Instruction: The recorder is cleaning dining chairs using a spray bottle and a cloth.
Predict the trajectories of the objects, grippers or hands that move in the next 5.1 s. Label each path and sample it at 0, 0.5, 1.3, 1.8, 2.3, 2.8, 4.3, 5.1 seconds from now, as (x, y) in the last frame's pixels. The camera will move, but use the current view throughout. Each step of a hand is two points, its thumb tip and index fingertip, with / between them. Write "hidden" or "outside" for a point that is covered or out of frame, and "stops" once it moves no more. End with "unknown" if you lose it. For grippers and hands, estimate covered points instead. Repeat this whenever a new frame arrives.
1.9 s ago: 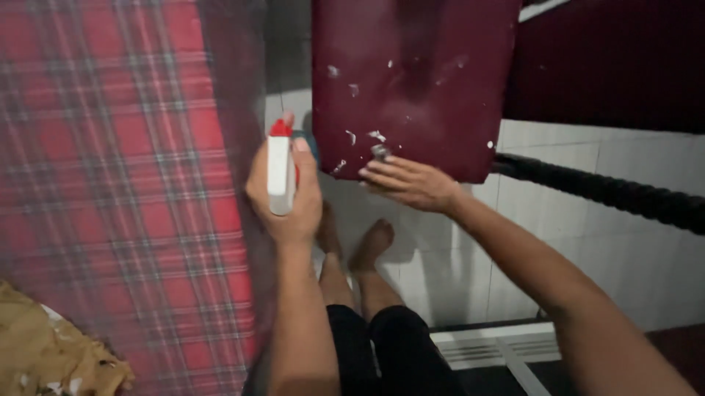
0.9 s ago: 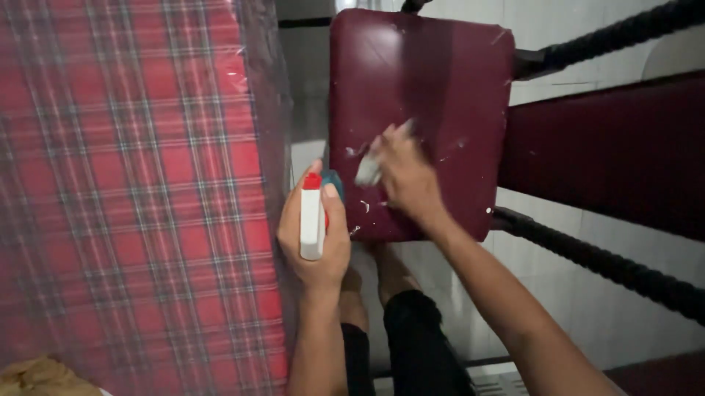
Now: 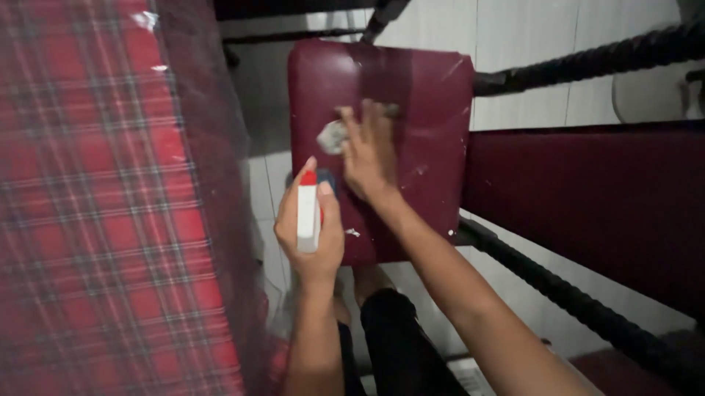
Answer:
spray bottle with white head and red nozzle: (310, 209) (369, 152) (280, 147) (282, 178) (430, 238) (520, 287) outside (697, 288)
grey and white cleaning cloth: (342, 133) (457, 67) (322, 67) (299, 128) (475, 255) (561, 330) (659, 275) (657, 293)
black dining chair with maroon cushions: (441, 165) (441, 165) (441, 165) (441, 165) (441, 165) (473, 176) (510, 163) (510, 163)
left hand: (324, 187)/(309, 163) (385, 129)/(375, 93) (293, 123)/(276, 99) (293, 158)/(280, 134) (468, 231)/(464, 202) (560, 287)/(563, 256) outside outside
right hand: (346, 142)/(350, 108) (456, 73)/(477, 50) (328, 68)/(334, 71) (315, 141)/(291, 115) (501, 251)/(492, 236) (606, 315)/(602, 321) outside/(675, 259) outside/(692, 286)

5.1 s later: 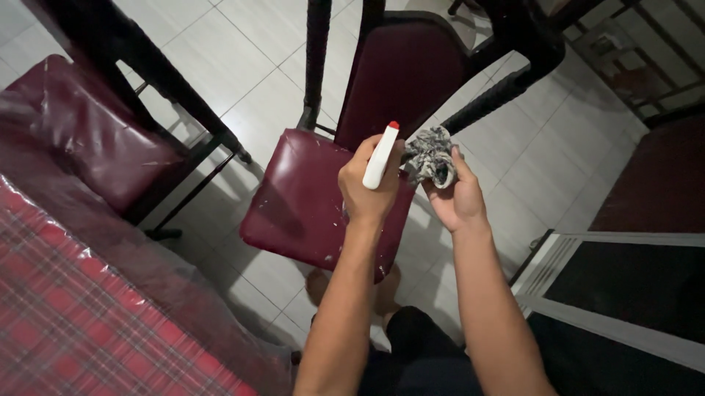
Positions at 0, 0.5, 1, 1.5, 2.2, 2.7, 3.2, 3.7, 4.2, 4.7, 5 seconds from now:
spray bottle with white head and red nozzle: (380, 160) (389, 155) (380, 165) (364, 167) (359, 160) (364, 152) (399, 114) (382, 112) (368, 135) (370, 146) (386, 153)
grey and white cleaning cloth: (428, 157) (437, 159) (432, 167) (422, 165) (431, 82) (384, 99) (410, 95) (418, 99) (428, 90) (435, 87) (444, 80)
left hand: (401, 141)/(388, 136) (405, 139)/(397, 130) (392, 164)/(385, 149) (376, 162)/(367, 149) (373, 145)/(361, 141) (379, 138)/(368, 132) (412, 105)/(402, 95) (394, 98)/(386, 98) (379, 127)/(370, 120) (379, 157)/(371, 132) (395, 152)/(390, 138)
right hand: (456, 147)/(439, 139) (465, 154)/(451, 145) (459, 160)/(442, 152) (439, 157)/(427, 151) (425, 104)/(419, 87) (399, 122)/(382, 107) (423, 121)/(415, 103) (426, 117)/(406, 101) (425, 111)/(418, 94) (431, 109)/(428, 90) (436, 105)/(433, 87)

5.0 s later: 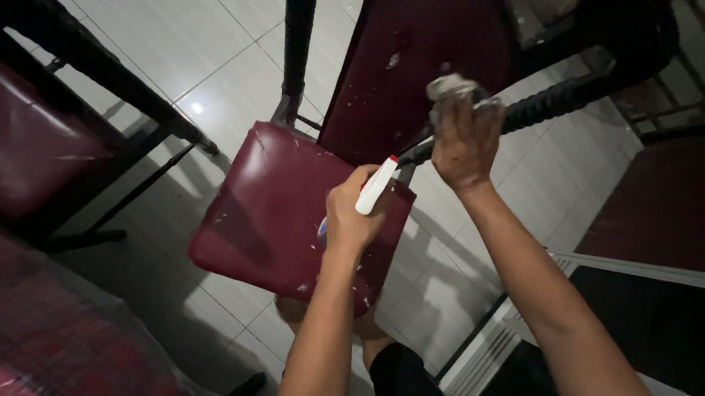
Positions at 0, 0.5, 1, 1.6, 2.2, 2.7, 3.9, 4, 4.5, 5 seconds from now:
spray bottle with white head and red nozzle: (373, 188) (361, 199) (357, 192) (322, 205) (318, 207) (303, 189) (299, 36) (294, 40) (303, 36) (302, 36)
grey and white cleaning cloth: (458, 95) (395, 115) (464, 45) (446, 30) (393, 87) (335, 129) outside outside outside outside
left hand: (386, 188)/(382, 168) (382, 194)/(372, 178) (375, 189)/(367, 171) (335, 194)/(327, 180) (326, 196)/(323, 181) (318, 176)/(317, 168) (321, 10)/(312, 7) (319, 15)/(310, 4) (327, 11)/(321, 15) (326, 14)/(324, 11)
right hand: (442, 125)/(443, 102) (405, 139)/(386, 114) (401, 45)/(401, 7) (428, 57)/(445, 12) (394, 120)/(380, 98) (356, 159)/(342, 140) outside outside outside outside

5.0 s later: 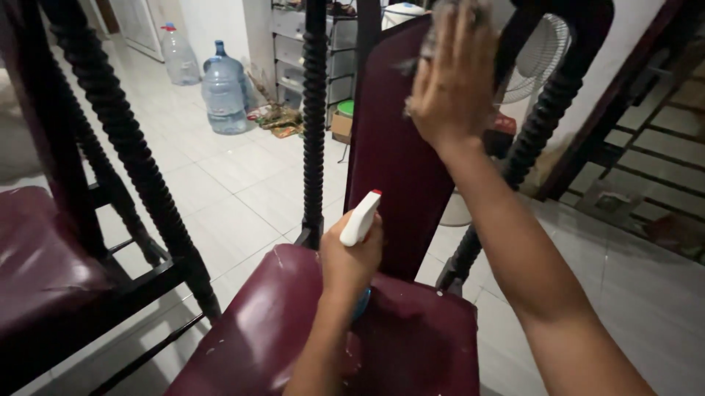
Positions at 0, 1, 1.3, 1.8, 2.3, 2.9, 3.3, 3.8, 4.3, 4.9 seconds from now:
spray bottle with white head and red nozzle: (359, 231) (354, 238) (357, 237) (345, 238) (348, 242) (357, 237) (355, 239) (365, 237) (362, 232) (360, 232)
grey and white cleaning cloth: (452, 27) (365, 126) (474, 68) (405, 172) (358, 180) (390, 152) (382, 229) (369, 154) (437, 97) (456, 86)
left hand: (377, 214)/(375, 214) (370, 217)/(368, 216) (374, 219)/(371, 225) (360, 214)/(356, 210) (362, 221)/(359, 219) (371, 220)/(368, 220) (369, 221)/(367, 217) (379, 224)/(376, 219) (374, 218)/(369, 218) (372, 219)/(369, 218)
right hand: (425, 56)/(448, 7) (363, 164)/(357, 131) (443, 106)/(463, 64) (406, 199)/(398, 172) (363, 215)/(356, 191) (384, 186)/(384, 152) (397, 260)/(376, 238) (372, 195)/(358, 163) (418, 146)/(426, 106) (446, 132)/(446, 91)

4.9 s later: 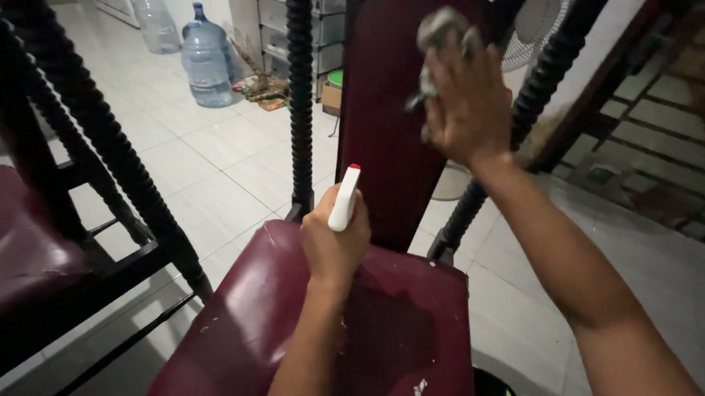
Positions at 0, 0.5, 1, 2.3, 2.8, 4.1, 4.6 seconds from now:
spray bottle with white head and red nozzle: (344, 204) (339, 202) (346, 202) (342, 201) (341, 199) (349, 212) (339, 220)
grey and white cleaning cloth: (444, 44) (367, 73) (348, 8) outside (416, 54) hidden (442, 269)
right hand: (434, 97)/(433, 50) (370, 115)/(358, 78) (343, 52)/outside (395, 32)/outside (408, 108)/(406, 63) (366, 236)/(351, 226) (465, 292)/(444, 276)

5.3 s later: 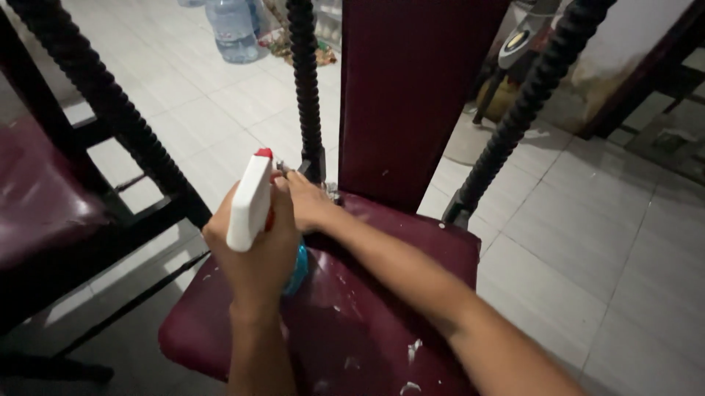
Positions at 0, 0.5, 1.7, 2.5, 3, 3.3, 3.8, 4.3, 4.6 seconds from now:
spray bottle with white head and red nozzle: (259, 217) (245, 233) hidden hidden hidden hidden hidden hidden hidden
grey and white cleaning cloth: (308, 181) (343, 220) outside outside outside outside hidden outside outside
left hand: (280, 179)/(268, 165) (264, 201)/(253, 194) unknown
right hand: (268, 211)/(271, 177) (342, 241)/(322, 236) outside outside outside outside unknown

